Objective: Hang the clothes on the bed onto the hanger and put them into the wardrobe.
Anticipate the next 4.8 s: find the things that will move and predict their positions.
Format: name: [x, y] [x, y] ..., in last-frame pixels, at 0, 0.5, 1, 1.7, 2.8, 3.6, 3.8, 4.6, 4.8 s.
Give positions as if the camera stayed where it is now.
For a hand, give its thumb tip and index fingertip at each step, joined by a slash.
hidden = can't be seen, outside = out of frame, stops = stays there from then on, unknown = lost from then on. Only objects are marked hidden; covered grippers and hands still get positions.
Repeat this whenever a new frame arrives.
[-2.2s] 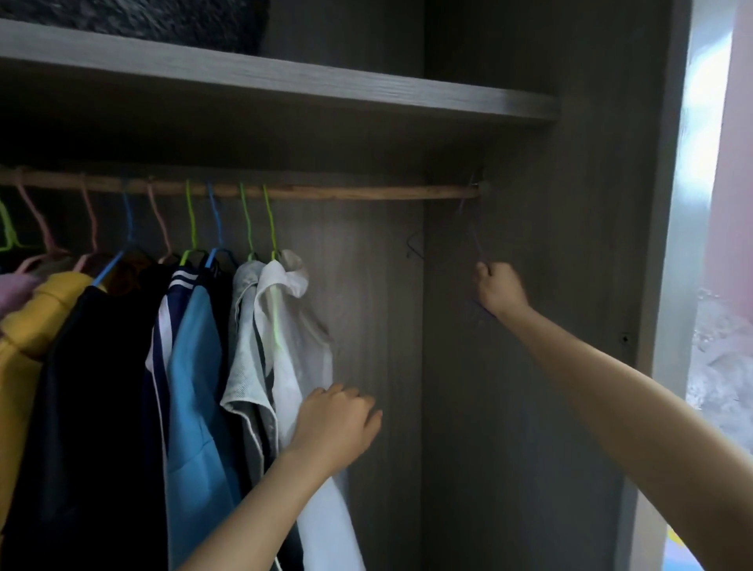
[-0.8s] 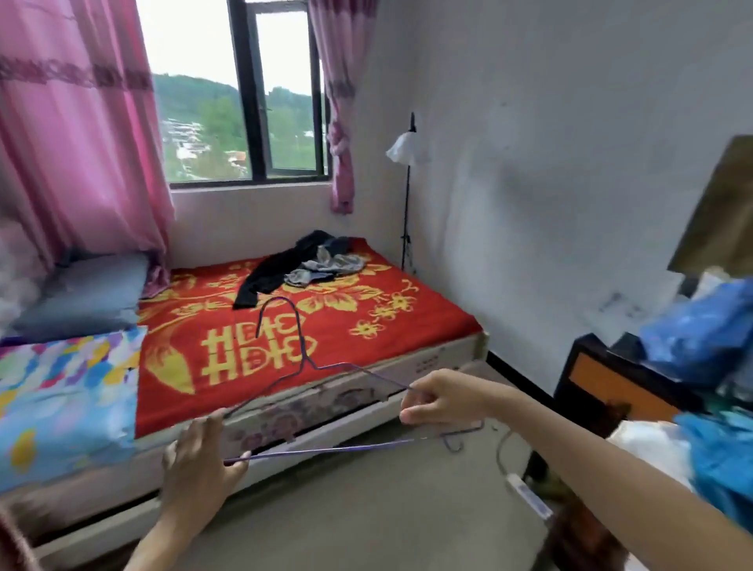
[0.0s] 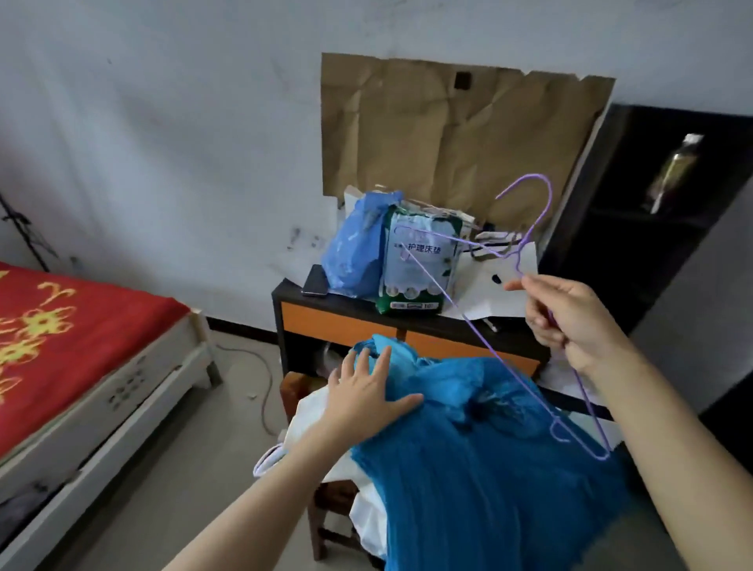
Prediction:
purple wire hanger: [506, 306] [445, 342] [322, 159] outside outside outside outside outside outside
blue dress: [488, 471] [461, 461] [316, 331] outside outside outside outside outside outside
left hand: [428, 389]/[386, 342] [381, 360]/[378, 366] [218, 244]/[222, 234] outside outside outside outside outside outside
right hand: [521, 277]/[503, 289] [431, 379]/[453, 365] [347, 213]/[357, 189] outside outside outside outside outside outside

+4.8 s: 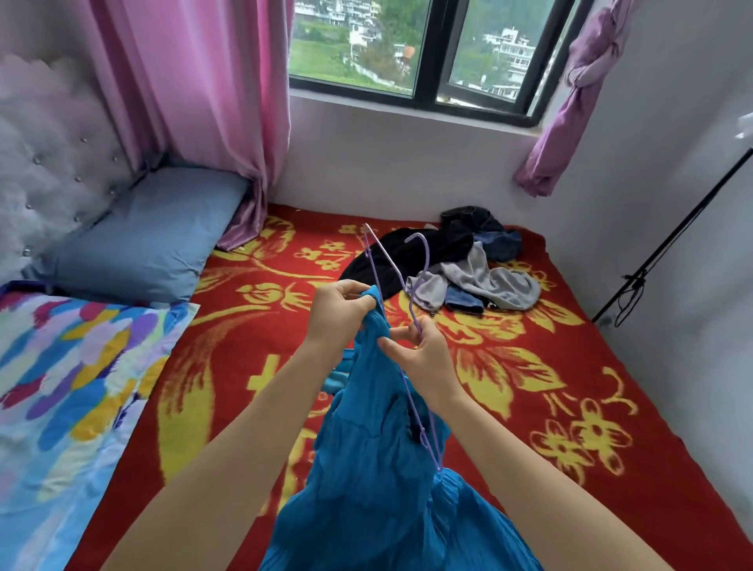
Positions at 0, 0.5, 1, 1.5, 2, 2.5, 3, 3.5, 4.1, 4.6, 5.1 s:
purple wire hanger: [404, 316] [473, 241] [600, 175] [545, 262] [450, 365] [469, 351] [439, 326] [458, 196] [444, 162] [370, 277] [357, 250]
blue dress: [376, 465] [417, 434] [419, 355] [377, 376] [360, 424] [366, 425] [382, 413] [366, 375] [345, 368] [392, 388] [388, 387]
left hand: [369, 299]/[377, 294] [319, 356]/[333, 395] [313, 197]/[313, 207] [300, 239]/[301, 245] [294, 334]/[301, 333] [298, 316]/[304, 314] [362, 275]/[357, 270] [328, 191]/[330, 174] [312, 196]/[325, 180] [242, 285]/[268, 279] [238, 283]/[260, 277]
right hand: [377, 339]/[407, 340] [467, 265]/[504, 261] [564, 196]/[606, 193] [538, 253]/[539, 287] [470, 350]/[460, 350] [514, 325]/[486, 317] [472, 302]/[459, 300] [446, 335]/[423, 376] [366, 390]/[366, 399] [483, 288]/[485, 298] [482, 300]/[486, 313]

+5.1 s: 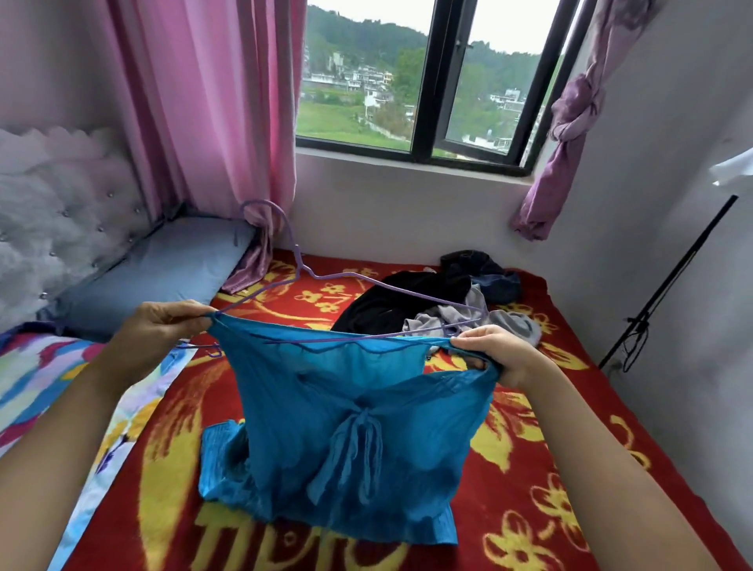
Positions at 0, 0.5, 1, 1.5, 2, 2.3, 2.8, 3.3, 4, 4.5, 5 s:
purple wire hanger: [324, 294] [331, 296] [364, 318] [355, 243] [206, 91] outside hidden hidden hidden hidden hidden
blue dress: [347, 430] [345, 432] [349, 432] [331, 407] [273, 395] outside hidden hidden hidden hidden hidden
left hand: [211, 325]/[226, 319] [213, 316]/[233, 314] [240, 322]/[251, 309] [214, 247]/[228, 227] outside unknown
right hand: [447, 342]/[450, 355] [447, 338]/[448, 348] [448, 305]/[465, 325] [415, 263]/[421, 276] [307, 94]/[335, 138] [59, 199]/[130, 255] unknown

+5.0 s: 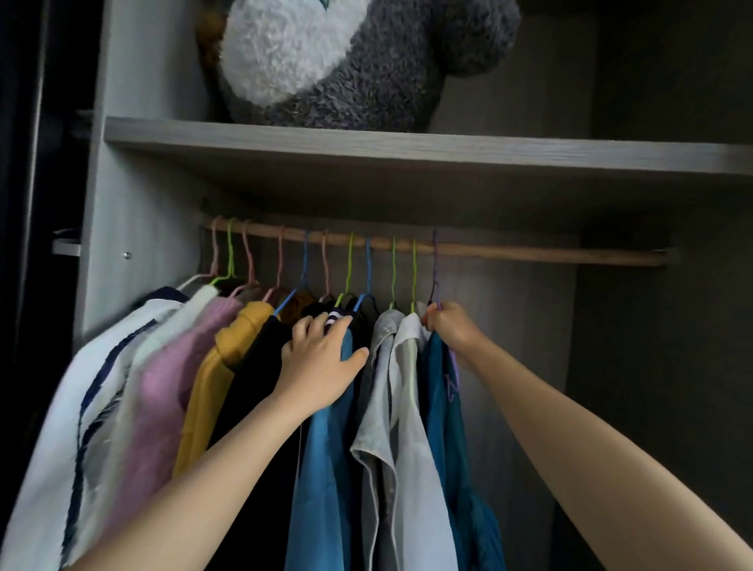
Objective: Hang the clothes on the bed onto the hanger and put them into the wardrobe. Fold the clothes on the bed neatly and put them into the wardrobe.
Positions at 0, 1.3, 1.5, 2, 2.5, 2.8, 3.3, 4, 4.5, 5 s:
blue dress: [453, 459] outside hidden hidden hidden hidden hidden hidden hidden hidden
left hand: [364, 340]/[346, 306] outside unknown

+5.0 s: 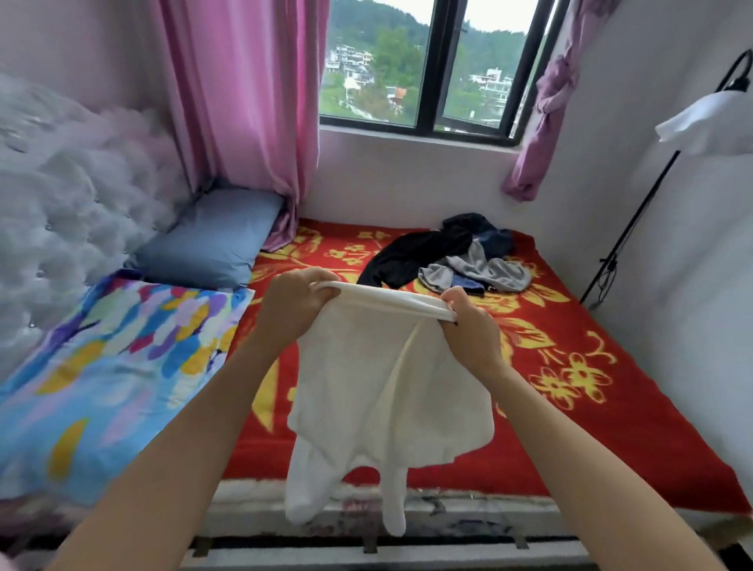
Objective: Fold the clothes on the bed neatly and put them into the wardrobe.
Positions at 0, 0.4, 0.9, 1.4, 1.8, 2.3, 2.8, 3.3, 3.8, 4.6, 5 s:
white sleeveless shirt: [388, 389] [388, 303] [354, 303] [353, 255] [351, 229] [349, 232] [345, 221] [315, 260] [336, 250] [369, 274] [356, 266]
left hand: [342, 283]/[341, 282] [348, 227]/[347, 229] [332, 237]/[330, 238] [316, 223]/[313, 231] [325, 223]/[303, 228] [296, 205]/[298, 208] [286, 162]/[307, 188] [338, 193]/[330, 224] [301, 306]/[286, 328] [332, 351]/[331, 352] [285, 263]/[283, 246]
right hand: [442, 306]/[445, 298] [404, 257]/[415, 251] [321, 308]/[337, 301] [381, 225]/[376, 224] [381, 180]/[378, 187] [397, 183]/[392, 186] [404, 158]/[403, 163] [331, 245]/[335, 234] [366, 216]/[365, 220] [428, 222]/[421, 223] [456, 256]/[453, 256]

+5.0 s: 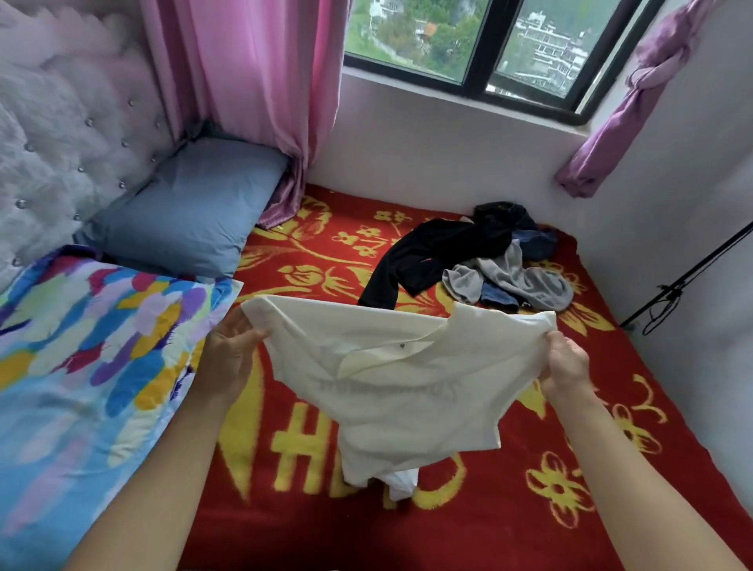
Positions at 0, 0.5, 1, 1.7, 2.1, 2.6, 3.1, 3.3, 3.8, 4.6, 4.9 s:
white sleeveless shirt: [400, 383] [370, 387] [356, 401] [356, 387] [359, 398] [347, 397] [350, 375] [351, 380] outside outside [382, 456]
left hand: [277, 330]/[275, 305] [304, 241]/[261, 226] [274, 255]/[275, 252] [247, 251]/[263, 256] [298, 287]/[295, 289] [315, 278]/[313, 279] [264, 258]/[261, 258] [247, 248]/[244, 248] unknown
right hand: [541, 331]/[539, 333] [493, 352]/[494, 345] [486, 426]/[478, 366] [501, 349]/[498, 351] [490, 363]/[478, 362] [439, 412]/[446, 411] [506, 339]/[502, 354] [530, 339]/[514, 331] outside outside/[712, 438] [571, 310]/[555, 302]

